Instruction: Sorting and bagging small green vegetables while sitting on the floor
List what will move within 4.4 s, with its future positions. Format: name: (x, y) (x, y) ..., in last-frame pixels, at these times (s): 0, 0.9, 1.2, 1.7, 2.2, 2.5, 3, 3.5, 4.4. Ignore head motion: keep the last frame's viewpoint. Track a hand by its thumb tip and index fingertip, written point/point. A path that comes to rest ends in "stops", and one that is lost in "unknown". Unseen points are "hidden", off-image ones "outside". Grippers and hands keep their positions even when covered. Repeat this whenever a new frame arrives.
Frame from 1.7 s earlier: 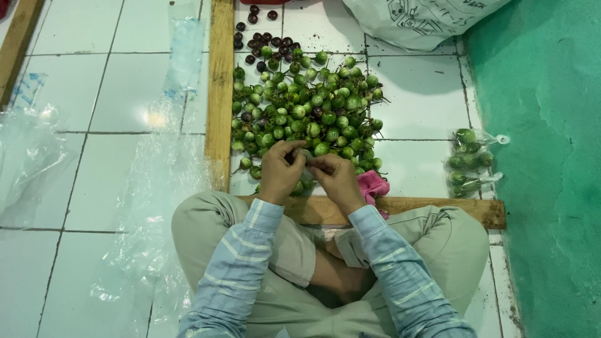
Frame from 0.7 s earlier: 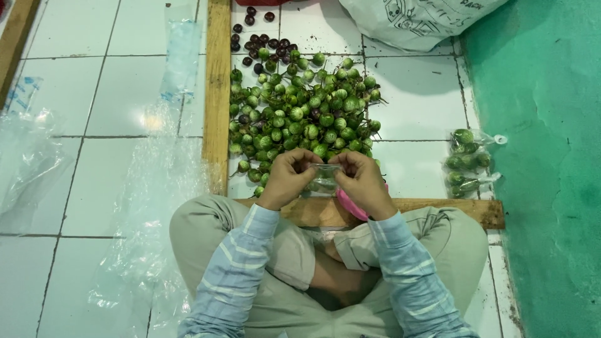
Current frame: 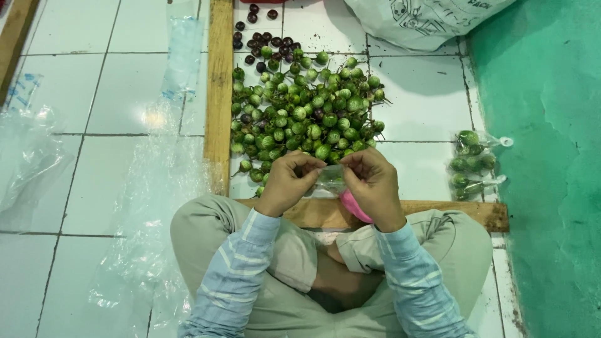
small clear plastic bag of green eggplants: (328, 182) (321, 187) (326, 181) (354, 167) (331, 197) (328, 207) (371, 233) (333, 180) (336, 186)
left hand: (316, 170)/(322, 163) (320, 173)/(324, 158) (341, 207)/(341, 170) (335, 183)/(339, 187) (323, 198)/(321, 210) (324, 200)/(323, 209) (348, 195)/(357, 189) (330, 171)/(336, 167) (338, 172)/(337, 169)
right hand: (346, 169)/(342, 162) (327, 187)/(323, 176) (335, 171)/(327, 165) (373, 160)/(368, 145) (345, 201)/(335, 209) (335, 192)/(335, 203) (345, 186)/(340, 191) (336, 179)/(330, 161) (345, 176)/(340, 160)

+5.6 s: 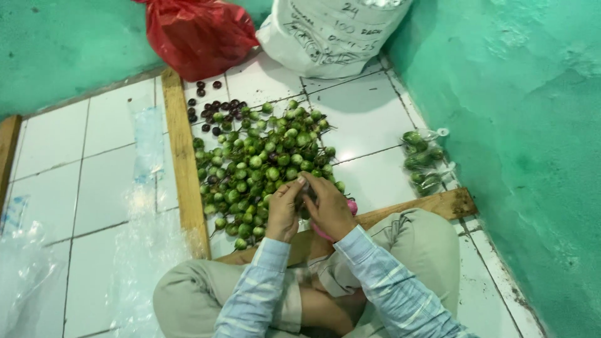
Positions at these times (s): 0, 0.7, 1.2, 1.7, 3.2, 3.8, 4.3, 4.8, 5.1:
small clear plastic bag of green eggplants: (304, 201) (394, 124) (406, 116) (407, 115) (391, 130) stops
pink cloth: (346, 210) (346, 210) (346, 210) (346, 210) (326, 214) (321, 192) (315, 209) (316, 210) (318, 204)
green eggplant with long stem: hidden hidden hidden hidden hidden (284, 185) (302, 202) stops
left hand: (302, 179)/(301, 184) (382, 133)/(373, 126) (396, 128)/(389, 117) (379, 158)/(378, 147) (288, 200)/(278, 189) (286, 190)/(282, 179) (311, 210)/(310, 194) (291, 196)/(301, 206) (297, 201)/(303, 193)
right hand: (303, 196)/(301, 173) (405, 122)/(411, 113) (415, 126)/(418, 126) (412, 116)/(414, 114) (321, 213)/(326, 196) (322, 190)/(314, 183) (315, 191)/(313, 200) (321, 185)/(316, 199) (309, 168)/(311, 174)

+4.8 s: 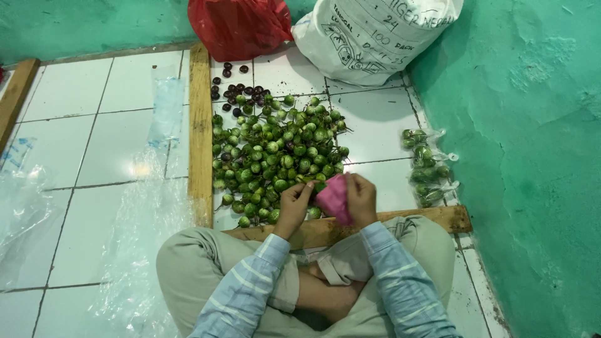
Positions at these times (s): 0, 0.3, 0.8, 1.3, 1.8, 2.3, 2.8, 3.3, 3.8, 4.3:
pink cloth: (334, 198) (335, 193) (337, 195) (333, 188) (340, 195) (328, 198) (325, 198) (336, 188) (357, 182) (322, 203)
left hand: (314, 180)/(321, 191) (318, 186)/(325, 179) (324, 188)/(327, 182) (321, 187)/(325, 187) (324, 183)/(328, 185) (319, 187)/(326, 181) (323, 192)/(324, 194) (322, 194)/(327, 197) (318, 192)/(322, 196) (311, 187)/(316, 189)
right hand: (345, 174)/(337, 187) (336, 156)/(334, 164) (338, 172)/(333, 194) (326, 178)/(326, 164) (348, 174)/(341, 197) (320, 184)/(319, 192) (324, 180)/(326, 198) (335, 169)/(330, 173) (364, 170)/(362, 174) (316, 188)/(315, 198)

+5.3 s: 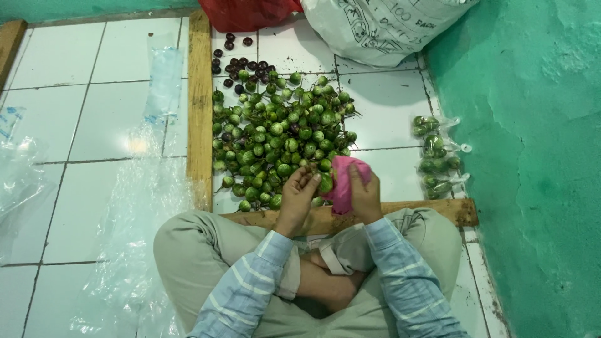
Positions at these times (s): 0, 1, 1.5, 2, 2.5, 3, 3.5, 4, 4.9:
pink cloth: (346, 181) (325, 189) (350, 182) (356, 175) (360, 176) (353, 178) (352, 180) (328, 189) (333, 187)
green eggplant with long stem: (324, 183) (314, 191) (310, 199) (309, 205) (308, 212) (307, 219) stops
left hand: (320, 173)/(319, 166) (312, 180)/(313, 181) (319, 198)/(306, 188) (310, 218)/(296, 211) (313, 209)/(297, 209) (257, 181)/(246, 177) (262, 181)/(257, 174) (325, 191)/(324, 179) (318, 186)/(319, 172)
right hand: (347, 165)/(340, 176) (315, 186)/(318, 172) (353, 164)/(349, 174) (361, 161)/(357, 172) (366, 158)/(363, 170) (362, 159)/(359, 162) (362, 157)/(353, 161) (314, 191)/(316, 182) (335, 171)/(318, 174)

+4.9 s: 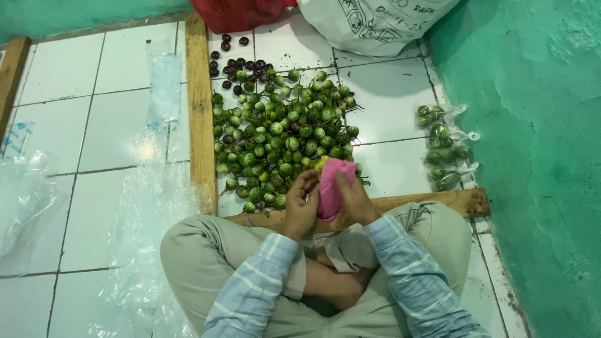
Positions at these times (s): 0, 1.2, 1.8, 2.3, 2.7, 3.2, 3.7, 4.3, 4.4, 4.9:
pink cloth: (333, 185) (328, 180) (343, 173) (330, 183) (333, 184) (355, 175) (371, 168) (375, 168) stops
small round green eggplant: (315, 191) (320, 190) (318, 193) (316, 195) (305, 196) (292, 197) (295, 209) (298, 224) stops
left hand: (319, 184)/(319, 170) (322, 181)/(320, 174) (307, 176)/(312, 178) (317, 181)/(322, 185) (327, 193)/(323, 178) (306, 205)/(295, 203) (297, 221)/(289, 222) (326, 206)/(320, 202) (340, 208)/(335, 202) (350, 201)/(340, 202)
right hand: (335, 169)/(318, 173) (325, 182)/(323, 180) (347, 165)/(340, 168) (330, 180)/(327, 178) (321, 189)/(323, 179) (348, 166)/(348, 163) (364, 157)/(365, 154) stops

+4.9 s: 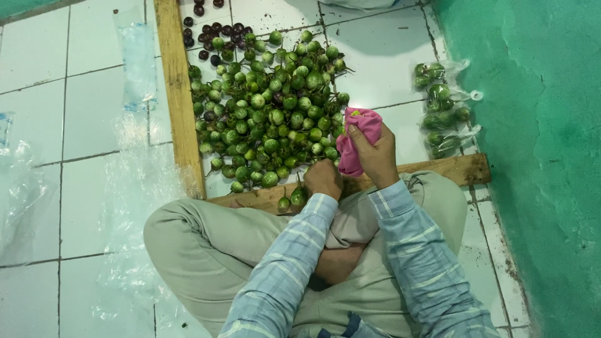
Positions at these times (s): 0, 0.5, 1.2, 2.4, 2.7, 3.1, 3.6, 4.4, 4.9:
pink cloth: (357, 139) (355, 141) (316, 158) (312, 165) (304, 169) (307, 165) stops
round light green eggplant: (318, 169) (326, 167) (299, 164) (293, 159) (287, 164) (290, 161) stops
left hand: (339, 174)/(329, 175) (334, 172)/(323, 170) (307, 170)/(304, 156) (297, 167)/(292, 150) (294, 180)/(288, 147) (296, 168)/(285, 146) (297, 168)/(290, 153) (300, 168)/(295, 153) (301, 176)/(294, 155)
right hand: (345, 127)/(347, 126) (344, 130)/(350, 120) (304, 143)/(305, 149) (306, 146)/(303, 159) (292, 166)/(293, 158) (302, 146)/(294, 158) (301, 152)/(301, 160) (304, 144)/(304, 156) (298, 153)/(301, 163)

